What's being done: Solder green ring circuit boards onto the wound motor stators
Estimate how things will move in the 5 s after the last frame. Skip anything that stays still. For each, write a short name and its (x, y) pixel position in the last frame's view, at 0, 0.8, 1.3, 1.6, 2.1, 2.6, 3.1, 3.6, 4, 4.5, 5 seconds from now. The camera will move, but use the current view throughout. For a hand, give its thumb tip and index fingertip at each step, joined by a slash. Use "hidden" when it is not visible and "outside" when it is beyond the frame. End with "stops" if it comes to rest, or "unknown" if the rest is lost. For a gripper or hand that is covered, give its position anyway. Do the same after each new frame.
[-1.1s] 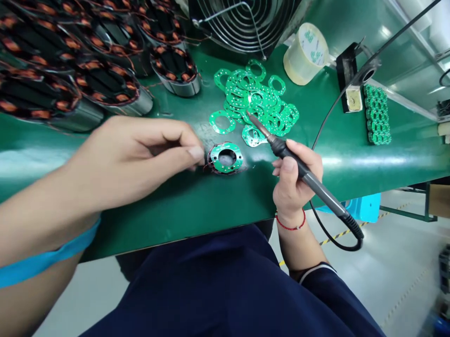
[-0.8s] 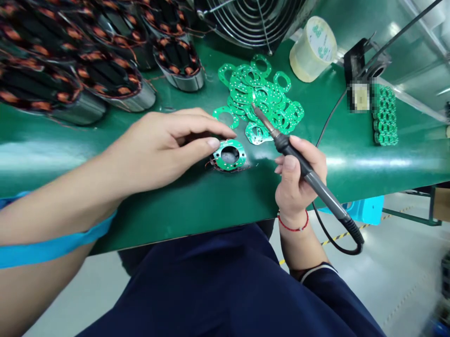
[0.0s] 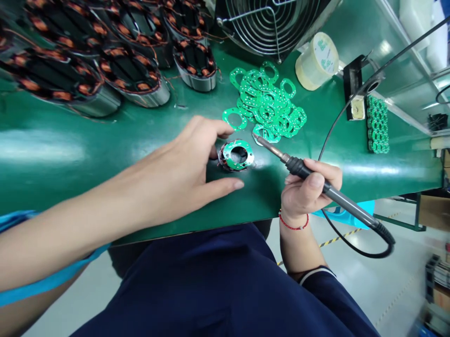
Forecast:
soldering iron: (320, 184) (287, 149) (255, 142) (255, 154) (302, 177) (296, 180) (259, 158) (280, 161) (253, 162) (296, 172) (295, 182)
wound stator with green ring board: (236, 156) (238, 135) (237, 145) (235, 149) (236, 148) (234, 149) (227, 145) (235, 144) (230, 153) stops
left hand: (235, 179)/(231, 138) (226, 152)/(228, 151) (222, 132)/(216, 133) (226, 136)/(221, 136) (218, 138)/(218, 141) (215, 138)/(217, 142) (223, 142)/(224, 144) (229, 145)/(229, 153) (233, 146)/(224, 150) (220, 134)/(216, 143) (218, 129)/(215, 142)
right hand: (316, 177)/(304, 160) (267, 144)/(261, 112) (239, 149)/(226, 111) (233, 156)/(220, 124) (291, 175)/(282, 153) (283, 175)/(268, 161) (243, 165)/(223, 132) (247, 163)/(259, 132) (229, 170)/(216, 132) (281, 171)/(275, 141) (277, 177)/(272, 159)

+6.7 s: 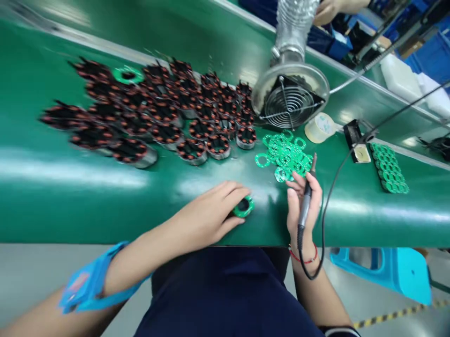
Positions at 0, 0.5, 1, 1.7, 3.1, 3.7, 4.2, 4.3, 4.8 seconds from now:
soldering iron: (307, 198) (300, 199) (283, 180) (273, 191) (293, 221) (282, 217) (278, 208) (278, 211) (287, 208)
wound stator with green ring board: (242, 206) outside hidden hidden hidden hidden hidden hidden hidden
wound motor stator: hidden hidden (203, 191) (224, 200) (232, 204) (229, 202) (241, 206) (243, 206) (255, 207)
green ring circuit board: hidden hidden hidden (254, 193) (254, 193) (254, 193) (253, 216) (255, 216) (268, 210)
right hand: (287, 190)/(303, 175) (286, 189)/(288, 175) (275, 185)/(272, 167) (263, 191)/(257, 174) (280, 215)/(276, 208) (267, 209)/(267, 192) (254, 212)/(265, 183) (249, 218)/(267, 187) (257, 219)/(272, 188)

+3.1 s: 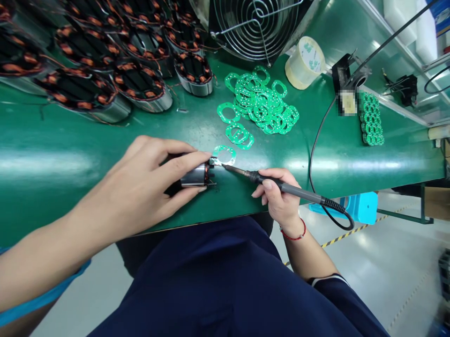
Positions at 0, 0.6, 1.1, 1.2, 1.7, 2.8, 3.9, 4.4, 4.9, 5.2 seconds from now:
soldering iron: (278, 185) (265, 182) (256, 172) (257, 177) (270, 172) (263, 166) (250, 155) (245, 163) (262, 173) (284, 176)
wound motor stator: (195, 174) (189, 172) (212, 176) (213, 176) (229, 175) (233, 166) (230, 154) (227, 153) stops
green ring circuit board: (224, 155) (224, 155) (222, 187) (225, 186) (247, 176) (233, 163) (229, 150) (226, 151) stops
left hand: (199, 176)/(213, 160) (206, 182)/(204, 157) (210, 185)/(218, 156) (212, 183)/(219, 156) (209, 173)/(207, 178) (235, 169)/(240, 154) (208, 156)/(206, 162) (220, 142)/(212, 141) (212, 139)/(210, 148) (209, 142)/(207, 148)
right hand: (262, 181)/(257, 173) (246, 175)/(244, 156) (225, 181)/(236, 140) (220, 190)/(238, 146) (235, 188)/(249, 150) (245, 167)/(249, 138) (224, 163)/(222, 131) (223, 166)/(210, 130) (238, 168)/(230, 135) (267, 174)/(257, 158)

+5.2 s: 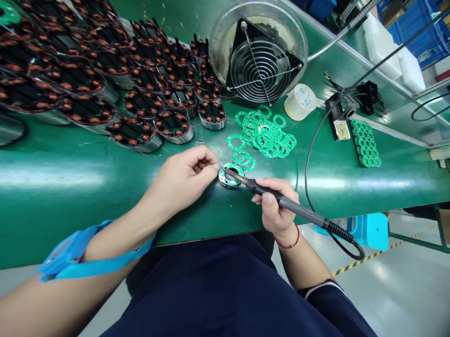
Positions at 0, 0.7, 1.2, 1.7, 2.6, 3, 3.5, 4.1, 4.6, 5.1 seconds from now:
soldering iron: (278, 198) (248, 181) (256, 176) (245, 178) (273, 200) (269, 184) (258, 177) (222, 186) (250, 190) (272, 202)
green ring circuit board: (231, 173) (233, 174) (234, 173) (230, 175) (228, 173) (229, 173) (239, 169) (233, 172) (228, 174) (227, 174)
left hand: (218, 167)/(215, 172) (220, 166)/(217, 165) (222, 169)/(221, 174) (225, 167)/(220, 172) (216, 164)/(215, 169) (215, 163)/(213, 171) (218, 176)/(220, 172) (220, 172)/(211, 177) (215, 165)/(213, 169) (216, 163)/(213, 169)
right hand: (263, 195)/(255, 182) (232, 182)/(227, 155) (231, 186)/(238, 154) (226, 185)/(213, 163) (256, 196)/(248, 184) (250, 182)/(252, 154) (230, 183)/(243, 147) (214, 192)/(189, 175) (236, 186)/(227, 159) (259, 200)/(250, 185)

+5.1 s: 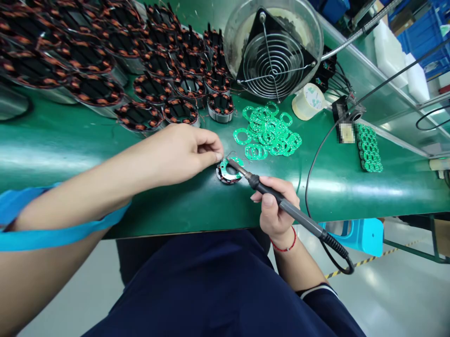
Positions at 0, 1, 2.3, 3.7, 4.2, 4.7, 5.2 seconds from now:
soldering iron: (278, 198) (257, 175) (320, 151) (244, 177) (250, 173) (256, 149) (252, 153)
wound motor stator: (229, 171) (229, 170) outside hidden hidden hidden hidden
green ring circuit board: (230, 168) (231, 168) outside hidden hidden hidden hidden
wound motor stator: hidden hidden outside (217, 168) (217, 167) (213, 157) (211, 151)
left hand: (221, 156)/(218, 162) (222, 159)/(218, 161) outside (203, 174)/(205, 152) (223, 180)/(226, 157) (218, 165)/(219, 153) (222, 164)/(219, 140)
right hand: (264, 195)/(256, 180) (232, 177)/(246, 145) (309, 140)/(315, 129) (231, 182)/(229, 160) (235, 178)/(235, 155) (254, 157)/(242, 139) (248, 160)/(235, 139)

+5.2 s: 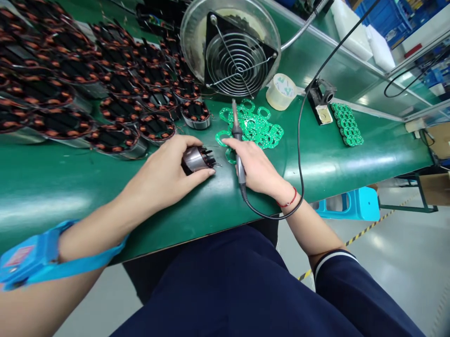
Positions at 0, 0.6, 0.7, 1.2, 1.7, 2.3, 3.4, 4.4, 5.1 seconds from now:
soldering iron: (238, 152) (268, 176) (275, 176) (275, 184) (275, 181) (276, 180) (274, 184) (274, 170) (259, 179)
wound motor stator: (198, 159) (199, 165) (190, 163) (196, 169) (196, 168) (194, 166) (195, 165) (213, 177) (234, 179)
green ring circuit board: (231, 156) (233, 161) (233, 161) (233, 161) (233, 161) (233, 161) (233, 161) (241, 164) (244, 180)
left hand: (211, 168)/(203, 146) (210, 169)/(208, 150) (210, 168)/(204, 148) (226, 174)/(210, 152) (229, 173)/(207, 150) (230, 172)/(204, 149) (219, 172)/(204, 152) (225, 185)/(229, 161) (223, 174)/(228, 171)
right hand: (236, 159)/(218, 141) (250, 170)/(245, 155) (260, 174)/(259, 162) (262, 179)/(261, 178) (263, 173)/(262, 175) (264, 171)/(262, 174) (260, 178)/(259, 162) (249, 161)/(256, 148) (233, 193)/(240, 162)

